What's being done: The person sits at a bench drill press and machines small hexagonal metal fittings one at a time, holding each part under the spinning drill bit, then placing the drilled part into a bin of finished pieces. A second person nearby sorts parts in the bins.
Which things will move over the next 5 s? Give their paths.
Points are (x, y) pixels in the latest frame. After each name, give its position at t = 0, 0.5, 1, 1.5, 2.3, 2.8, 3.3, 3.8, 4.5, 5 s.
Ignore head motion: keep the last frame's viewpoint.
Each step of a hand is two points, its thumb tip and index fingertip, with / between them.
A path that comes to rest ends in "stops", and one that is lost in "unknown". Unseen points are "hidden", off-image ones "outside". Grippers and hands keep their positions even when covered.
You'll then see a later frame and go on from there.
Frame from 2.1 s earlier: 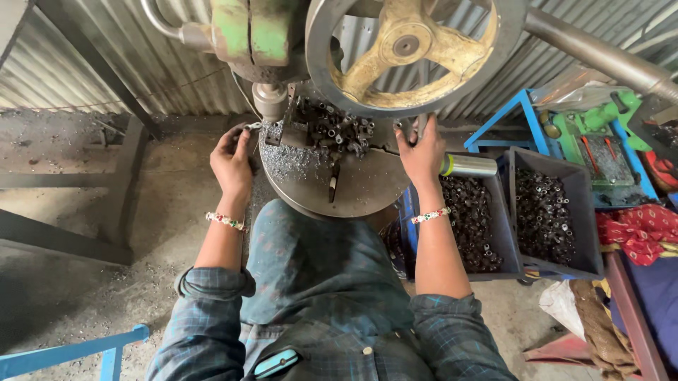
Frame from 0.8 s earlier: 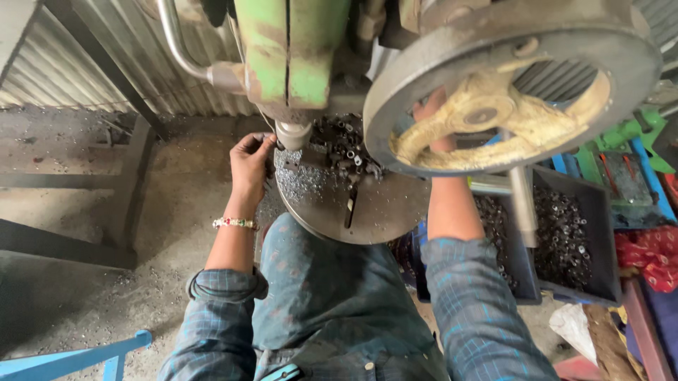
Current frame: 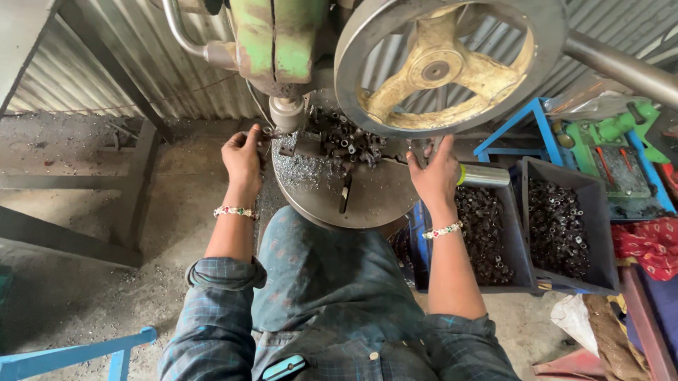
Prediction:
steel drill press feed lever: (614, 64) (577, 146) (503, 178) (614, 52) (600, 62) (604, 69) (620, 78) (628, 78) (614, 134) (495, 172)
handful of small metal fittings: (257, 140) (269, 142) (266, 145) (256, 190) (332, 173) (281, 185) (255, 145) (264, 146) (264, 142) (260, 142)
left hand: (255, 126)/(259, 138) (271, 127)/(275, 135) (271, 126)/(274, 129) (247, 166)/(249, 165) (341, 184)/(336, 172) (277, 164)/(279, 168) (272, 133)/(258, 135) (280, 136)/(260, 135) (273, 133)/(275, 133) (272, 133)/(273, 135)
right hand: (409, 153)/(438, 137) (395, 136)/(421, 108) (396, 87)/(417, 68) (410, 145)/(439, 124) (406, 142)/(438, 124) (406, 144)/(440, 126) (410, 142)/(434, 131) (411, 141)/(435, 134) (407, 128)/(424, 120) (401, 78)/(426, 65)

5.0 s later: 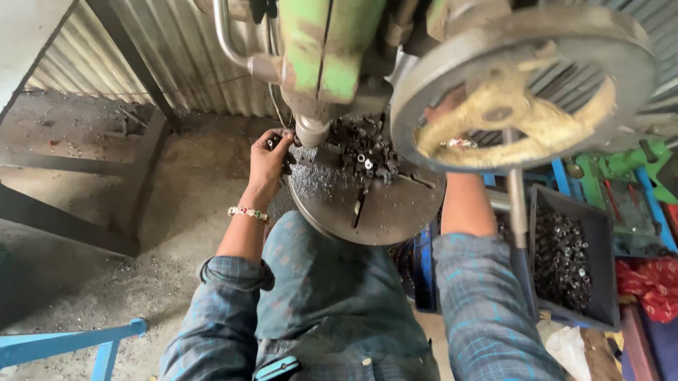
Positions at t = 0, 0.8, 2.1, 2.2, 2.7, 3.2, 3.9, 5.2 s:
steel drill press feed lever: (516, 201) (652, 106) (643, 118) (642, 120) (641, 110) (645, 120) (648, 122) (641, 95)
handful of small metal fittings: (279, 144) (283, 143) (266, 203) (299, 196) (353, 181) (266, 180) (271, 152) (279, 156)
left hand: (291, 137)/(292, 139) (289, 128)/(288, 141) (263, 176)/(262, 175) (319, 199)/(311, 189) (361, 188)/(356, 182) (281, 167)/(274, 176) (282, 138)/(279, 142) (281, 133)/(278, 147)
right hand: (428, 94)/(456, 84) (428, 171)/(465, 153) (427, 168)/(466, 148) (426, 166)/(461, 153) (426, 165)/(456, 154) (428, 163)/(458, 155) (426, 164)/(455, 156) (424, 178)/(455, 168)

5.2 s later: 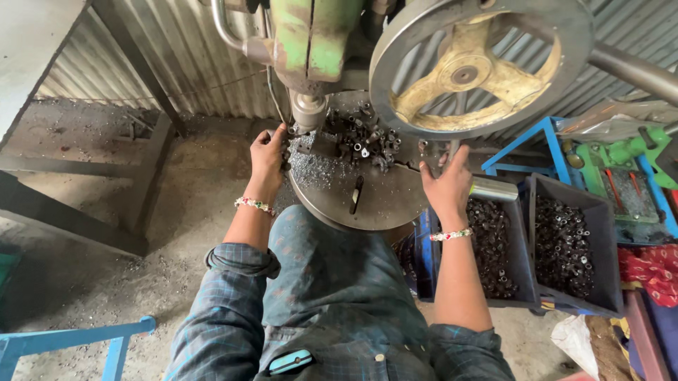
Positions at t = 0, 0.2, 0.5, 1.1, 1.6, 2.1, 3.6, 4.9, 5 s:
steel drill press feed lever: (630, 70) (629, 81) (553, 188) (631, 94) (445, 132) (444, 104) (464, 136) (676, 72) (676, 86)
handful of small metal fittings: (281, 146) (285, 145) (287, 148) (230, 143) (348, 278) hidden hidden hidden hidden
handful of small metal fittings: hidden hidden hidden hidden hidden hidden (357, 168) (286, 132) (290, 130)
left hand: (282, 124)/(279, 138) (291, 120)/(289, 131) (294, 122)/(291, 134) (211, 125)/(221, 127) (353, 254)/(355, 260) (534, 223)/(534, 228) (371, 176)/(361, 156) (285, 123)/(287, 122) (291, 123)/(294, 122)
right hand: (421, 163)/(451, 152) (423, 161)/(452, 153) (416, 114)/(442, 100) (420, 160)/(450, 145) (420, 168)/(443, 154) (422, 178)/(457, 142) (433, 159)/(455, 149) (430, 150)/(444, 144) (432, 151)/(443, 143)

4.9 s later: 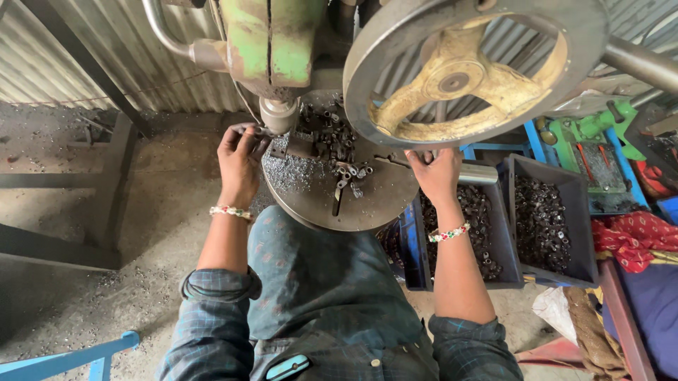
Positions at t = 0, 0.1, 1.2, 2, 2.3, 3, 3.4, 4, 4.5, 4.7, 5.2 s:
steel drill press feed lever: (641, 64) (640, 76) (620, 62) (526, 180) (528, 180) (567, 166) (620, 60) (618, 76) (621, 84) (624, 85) (550, 174)
handful of small metal fittings: (252, 138) (257, 135) (247, 138) (259, 144) (257, 143) (250, 134) (243, 181) (328, 171) (239, 148) (254, 142) (259, 148)
left hand: (251, 129)/(253, 126) (257, 127)/(260, 127) (243, 120)/(242, 132) (261, 120)/(260, 129) (262, 122)/(258, 130) (241, 109)/(237, 120) (247, 162)/(248, 162) (334, 176)/(338, 157) (246, 137)/(244, 135) (264, 130)/(263, 132) (262, 125)/(265, 136)
right hand: (406, 149)/(419, 142) (407, 149)/(418, 140) (404, 154)/(436, 130) (402, 105)/(419, 85) (410, 91)/(433, 77) (401, 111)/(425, 94) (404, 150)/(432, 136) (403, 145)/(435, 122) (403, 144)/(431, 127) (403, 145)/(429, 130) (390, 110)/(416, 87)

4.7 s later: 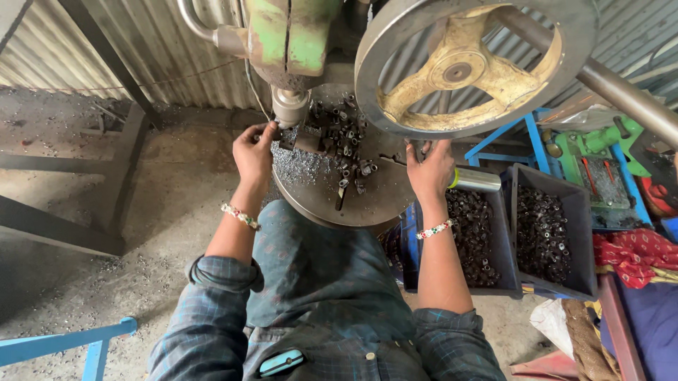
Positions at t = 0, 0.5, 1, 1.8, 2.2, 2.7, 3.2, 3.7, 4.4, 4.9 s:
steel drill press feed lever: (627, 97) (552, 182) (531, 178) (598, 147) (487, 187) (626, 59) (621, 77) (627, 74) (630, 86) (627, 95)
handful of small metal fittings: (265, 135) (268, 142) (264, 130) (263, 141) (263, 137) (214, 155) (335, 171) (328, 176) (323, 179) (250, 134)
left hand: (274, 125)/(274, 127) (273, 120)/(275, 131) (266, 122)/(267, 116) (271, 117)/(268, 126) (270, 118)/(268, 125) (197, 137)/(200, 139) (340, 177)/(338, 168) (343, 180)/(326, 171) (336, 176)/(324, 174) (254, 118)/(254, 118)
right hand: (409, 146)/(435, 133) (398, 112)/(425, 91) (398, 99)/(417, 69) (399, 136)/(430, 117) (414, 77)/(442, 54) (411, 160)/(445, 144) (408, 152)/(436, 144) (411, 150)/(439, 139) (411, 150)/(437, 140) (411, 149)/(441, 131)

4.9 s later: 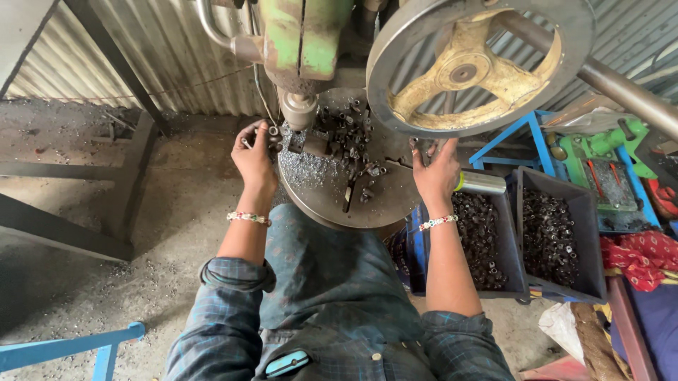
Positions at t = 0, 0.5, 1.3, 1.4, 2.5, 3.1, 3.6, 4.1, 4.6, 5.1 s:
steel drill press feed lever: (627, 95) (635, 102) (504, 187) (493, 186) (602, 143) (522, 175) (449, 133) (446, 134) (629, 68) (589, 166)
handful of small metal fittings: (258, 139) (257, 131) (269, 136) (267, 133) (270, 144) (270, 137) (284, 191) (354, 187) (262, 142) (272, 148)
left hand: (262, 123)/(263, 123) (267, 118)/(265, 118) (280, 122)/(277, 126) (279, 122)/(277, 125) (279, 121)/(274, 132) (279, 114)/(273, 126) (295, 169)/(293, 170) (365, 193)/(352, 187) (275, 129)/(270, 128) (283, 124)/(285, 129)
right hand: (415, 152)/(445, 133) (416, 152)/(440, 142) (413, 82)/(446, 65) (415, 72)/(449, 54) (403, 147)/(423, 125) (405, 100)/(433, 82) (419, 154)/(440, 155) (419, 155)/(438, 156) (418, 149)/(436, 147) (408, 127)/(428, 109)

